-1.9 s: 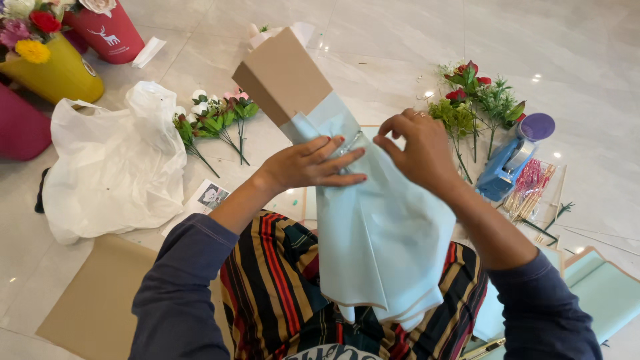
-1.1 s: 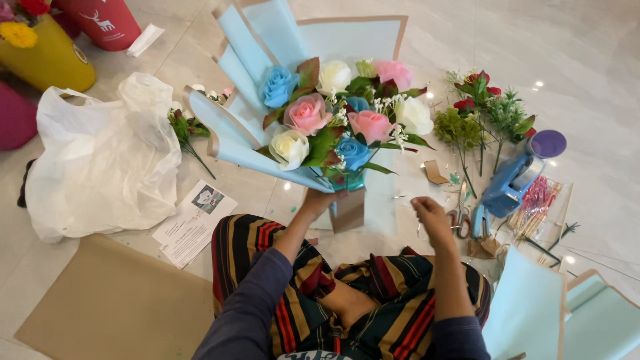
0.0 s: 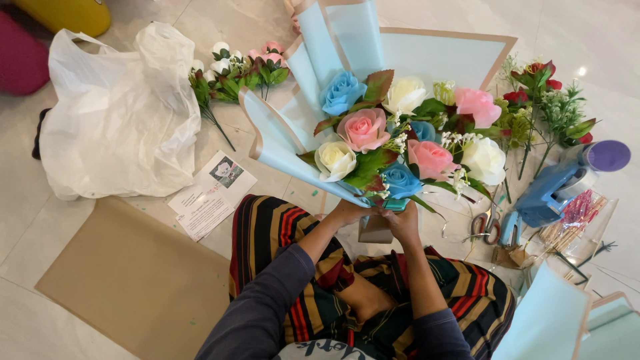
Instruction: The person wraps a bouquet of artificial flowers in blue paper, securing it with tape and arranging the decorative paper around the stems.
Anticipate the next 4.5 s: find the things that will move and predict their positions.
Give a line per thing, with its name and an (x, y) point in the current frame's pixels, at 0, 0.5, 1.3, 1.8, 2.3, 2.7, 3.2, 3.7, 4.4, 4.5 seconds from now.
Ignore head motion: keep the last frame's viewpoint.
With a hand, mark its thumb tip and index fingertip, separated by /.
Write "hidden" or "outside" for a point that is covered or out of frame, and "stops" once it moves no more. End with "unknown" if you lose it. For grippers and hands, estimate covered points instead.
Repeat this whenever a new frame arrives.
rose bouquet in blue wrapping with cardboard base: (377, 140) (391, 149) (368, 137) (354, 141) (366, 135) (367, 139) (373, 138) (369, 146) (372, 149) (373, 143)
left hand: (394, 212)/(376, 217) (387, 226)/(384, 211) (378, 226)/(382, 200) (340, 175)/(365, 190) (372, 206)/(378, 197) (374, 220)/(362, 222) (377, 219)/(385, 213) (387, 220)/(380, 206) (387, 219)/(373, 200) (385, 215)/(371, 194)
right hand: (376, 216)/(389, 195) (371, 222)/(388, 208) (371, 219)/(407, 192) (371, 222)/(409, 191) (370, 214)/(404, 193) (373, 217)/(402, 197) (377, 222)/(404, 198) (374, 227)/(403, 204) (370, 231)/(397, 202) (388, 226)/(420, 194)

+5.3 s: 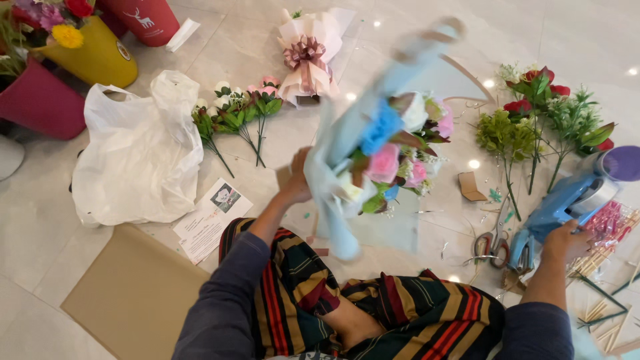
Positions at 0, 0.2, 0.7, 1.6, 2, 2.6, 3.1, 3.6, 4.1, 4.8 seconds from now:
rose bouquet in blue wrapping with cardboard base: (375, 155) (374, 175) (329, 132) (349, 134) (344, 136) (344, 134) (341, 137) (333, 112) (317, 140) (194, 136)
light blue gold-edged paper sheet: (385, 222) (385, 222) (385, 222) (385, 222) (385, 222) (385, 222) (385, 222) (385, 222) (385, 222) (396, 179)
left hand: (325, 180)/(320, 176) (293, 149)/(303, 130) (282, 97)/(304, 96) (318, 97)/(344, 97) (309, 101)/(333, 104) (307, 117)/(332, 115) (296, 119)/(313, 112) (266, 144)/(250, 105) (356, 216)/(355, 201) (287, 183)/(274, 167)
right hand: (583, 223)/(586, 231) (581, 225)/(580, 234) (567, 233)/(574, 240) (423, 222)/(439, 206) (422, 212)/(440, 200) (415, 205)/(454, 203) (376, 245)/(401, 200) (529, 264)/(545, 258) (436, 239)/(453, 236) (452, 213)/(463, 219)

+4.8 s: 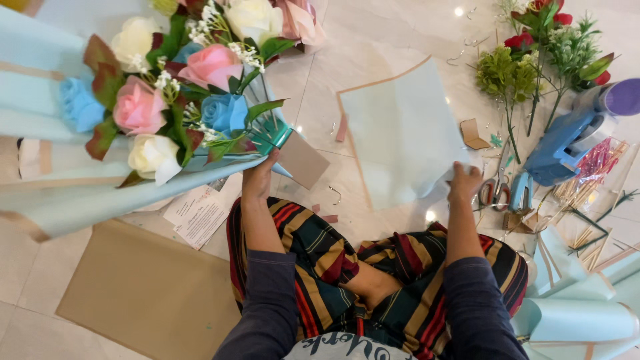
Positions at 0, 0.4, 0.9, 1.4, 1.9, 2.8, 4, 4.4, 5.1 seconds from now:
rose bouquet in blue wrapping with cardboard base: (165, 110) (191, 106) (201, 95) (203, 96) (217, 97) (292, 93) (219, 108) (223, 107) (225, 107)
light blue gold-edged paper sheet: (402, 135) (425, 101) (423, 118) (445, 109) (439, 149) (405, 159) (369, 129) (373, 130) (376, 133)
left hand: (285, 154)/(267, 137) (296, 155)/(280, 140) (298, 155)/(280, 140) (297, 157)/(279, 141) (309, 160)/(295, 145) (327, 164)/(326, 151) (308, 157)/(300, 153) (311, 156)/(302, 152) (315, 157)/(307, 157)
right hand: (455, 163)/(465, 168) (421, 171)/(421, 171) (418, 192)/(437, 182) (445, 180)/(458, 166) (386, 207)/(390, 194) (452, 187)/(475, 190) (373, 169)/(385, 170) (397, 178)/(401, 179) (397, 179)/(401, 158)

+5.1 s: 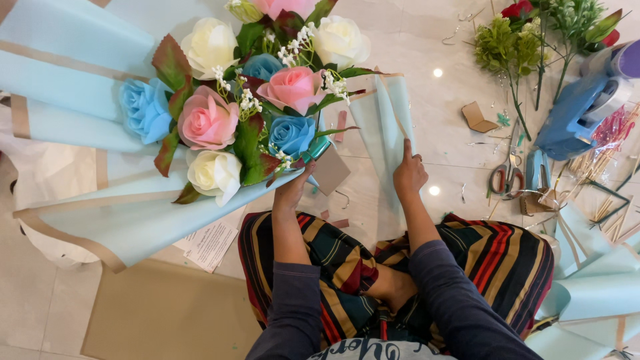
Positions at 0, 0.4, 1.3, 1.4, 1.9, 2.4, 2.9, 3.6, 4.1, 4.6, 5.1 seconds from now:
rose bouquet in blue wrapping with cardboard base: (220, 125) (225, 121) (360, 125) (369, 124) (373, 129) (371, 132) (373, 132) (405, 123) (408, 124) (414, 118) (404, 110)
light blue gold-edged paper sheet: (388, 138) (387, 137) (407, 141) (412, 137) (419, 130) (419, 129) (427, 115) (564, 100) (575, 107) (571, 89) (514, 85)
left hand: (321, 164)/(313, 164) (320, 165)/(314, 162) (384, 172)/(368, 165) (390, 171)/(372, 166) (393, 175)/(375, 172) (394, 177)/(375, 175) (399, 176)/(378, 172) (419, 208)/(415, 182) (422, 213)/(423, 193) (431, 208)/(422, 177) (429, 188)/(401, 161)
right hand: (407, 171)/(409, 149) (404, 170)/(404, 160) (412, 171)/(417, 167) (413, 169)/(417, 165) (417, 164)/(421, 162) (405, 169)/(411, 167) (400, 164)/(404, 164) (427, 190)/(446, 173) (430, 191)/(451, 174) (431, 182)/(453, 164) (417, 181)/(438, 175)

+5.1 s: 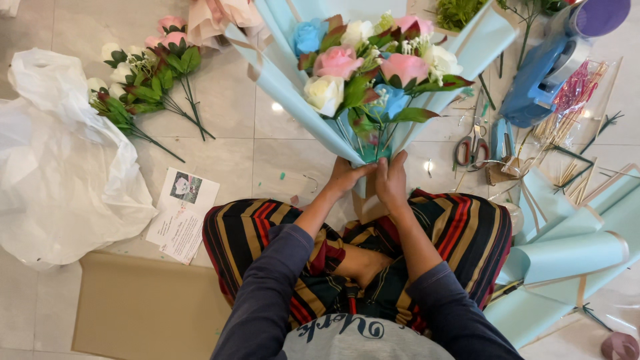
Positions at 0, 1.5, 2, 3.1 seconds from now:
rose bouquet in blue wrapping with cardboard base: (362, 90) (342, 88) (342, 100) (295, 202)
light blue gold-edged paper sheet: (470, 55) (500, 12) (507, 2) (476, 43)
left hand: (390, 169)/(364, 143) (384, 179)/(381, 157) (362, 193)/(374, 186) (238, 233)/(245, 229)
right hand: (381, 162)/(404, 154) (365, 181)/(400, 154) (376, 178)/(416, 154) (348, 230)/(360, 212)

